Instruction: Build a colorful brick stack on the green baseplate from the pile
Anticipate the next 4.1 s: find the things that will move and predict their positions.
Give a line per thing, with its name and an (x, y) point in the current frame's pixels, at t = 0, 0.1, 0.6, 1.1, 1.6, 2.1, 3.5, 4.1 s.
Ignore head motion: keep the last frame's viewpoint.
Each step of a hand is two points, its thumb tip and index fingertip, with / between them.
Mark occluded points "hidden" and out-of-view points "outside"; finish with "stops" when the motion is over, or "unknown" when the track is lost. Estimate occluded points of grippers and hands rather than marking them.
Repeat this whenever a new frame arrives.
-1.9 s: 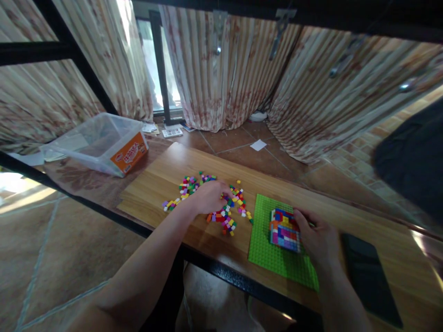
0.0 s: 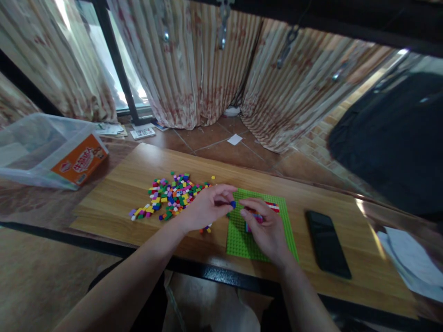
blue brick: (233, 204) (236, 207) (251, 207) (264, 207) (262, 208) hidden hidden hidden
left hand: (233, 209)/(238, 193) (237, 213)/(242, 195) (239, 214)/(241, 192) (232, 208)/(238, 200) (231, 209)/(237, 201) (231, 210)/(238, 203) (200, 196)/(212, 190) (222, 195)/(225, 186)
right hand: (242, 211)/(238, 205) (239, 213)/(236, 205) (252, 210)/(251, 205) (265, 209)/(264, 206) (262, 210)/(261, 206) (266, 202)/(264, 200) (266, 203)/(263, 202) (262, 206)/(257, 203)

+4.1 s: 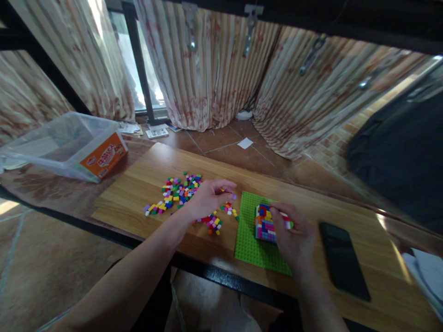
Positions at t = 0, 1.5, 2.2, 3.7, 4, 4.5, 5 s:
light purple brick: (234, 196) (277, 216) hidden hidden hidden hidden hidden
left hand: (234, 197)/(237, 188) (241, 206)/(247, 207) (240, 206)/(245, 206) (203, 193)/(214, 190) (204, 196)/(212, 195) stops
right hand: (275, 212)/(270, 208) (279, 218)/(277, 216) (276, 219)/(280, 212) (227, 218)/(221, 217) (231, 218)/(224, 216) stops

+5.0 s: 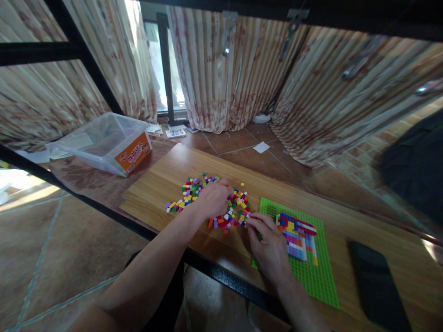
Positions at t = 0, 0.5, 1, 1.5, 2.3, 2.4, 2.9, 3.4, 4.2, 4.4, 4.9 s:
red brick: hidden hidden hidden hidden (257, 211) (263, 210) (266, 209) (266, 211) (262, 215) stops
left hand: (223, 200)/(230, 200) (226, 200)/(230, 201) (230, 205)/(231, 205) (230, 205)/(232, 205) (258, 218)/(255, 214) (263, 216)/(259, 214) (267, 216)/(260, 222) (269, 219)/(263, 223) (262, 222)/(256, 221) stops
right hand: (250, 225)/(242, 223) (250, 225)/(243, 222) (249, 225)/(241, 223) (250, 224)/(243, 222) (260, 218)/(255, 215) (263, 216)/(257, 214) (271, 216)/(263, 217) (269, 218)/(263, 218) (320, 233)/(314, 228) (317, 235)/(307, 229) (312, 233)/(303, 229)

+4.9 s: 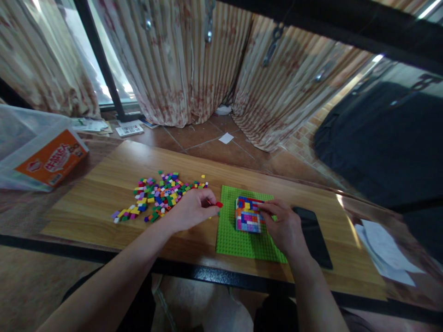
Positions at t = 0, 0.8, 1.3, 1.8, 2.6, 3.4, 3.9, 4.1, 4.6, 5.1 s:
red brick: (219, 205) (219, 205) (220, 206) (225, 208) (262, 201) (267, 209) (266, 210) (265, 210) (264, 208) hidden
left hand: (219, 210)/(214, 210) (219, 210)/(214, 211) (220, 211)/(215, 212) (224, 213)/(221, 213) (220, 208)/(218, 209) (201, 199)/(205, 202) (200, 199)/(203, 203) (200, 199)/(203, 203) (199, 200)/(203, 204) (190, 198)/(195, 202)
right hand: (263, 210)/(257, 209) (261, 203)/(261, 202) (257, 204)/(260, 202) (250, 206)/(246, 203) (265, 203)/(262, 194) (269, 213)/(268, 210) (266, 214)/(267, 209) (267, 214)/(267, 209) (264, 213)/(265, 209) (270, 207)/(270, 203)

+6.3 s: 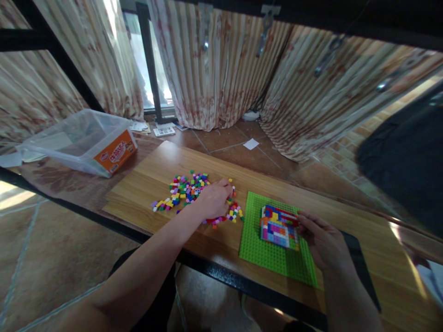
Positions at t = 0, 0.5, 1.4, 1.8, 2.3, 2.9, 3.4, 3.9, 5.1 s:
yellow brick: hidden hidden (249, 204) (258, 216) (285, 217) (269, 218) (268, 217) (267, 217) hidden
left hand: (225, 202)/(230, 199) (227, 201)/(230, 200) (246, 207)/(251, 201) (255, 218)/(262, 207) (253, 214)/(258, 210) (254, 224)/(263, 215) (257, 233)/(267, 221) (258, 234)/(266, 222) (219, 189)/(225, 190)
right hand: (299, 217)/(299, 214) (298, 218)/(299, 215) (283, 215)/(279, 211) (261, 220)/(255, 218) (292, 220)/(288, 218) (274, 219)/(271, 217) (273, 219)/(270, 218) (274, 222)/(269, 219) (287, 217)/(283, 214)

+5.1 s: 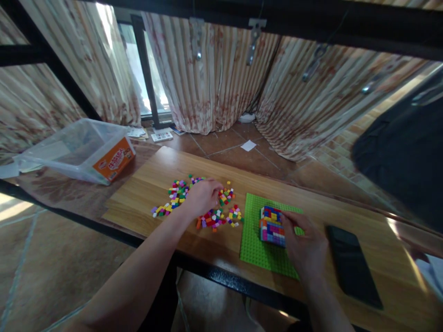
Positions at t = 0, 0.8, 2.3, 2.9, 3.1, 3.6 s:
left hand: (217, 192)/(224, 193) (217, 202)/(221, 202) (254, 213)/(252, 213) stops
right hand: (285, 217)/(281, 215) (278, 218)/(274, 215) (290, 221)/(284, 218) (277, 221)/(270, 217) (277, 221)/(271, 217) (277, 218)/(275, 215)

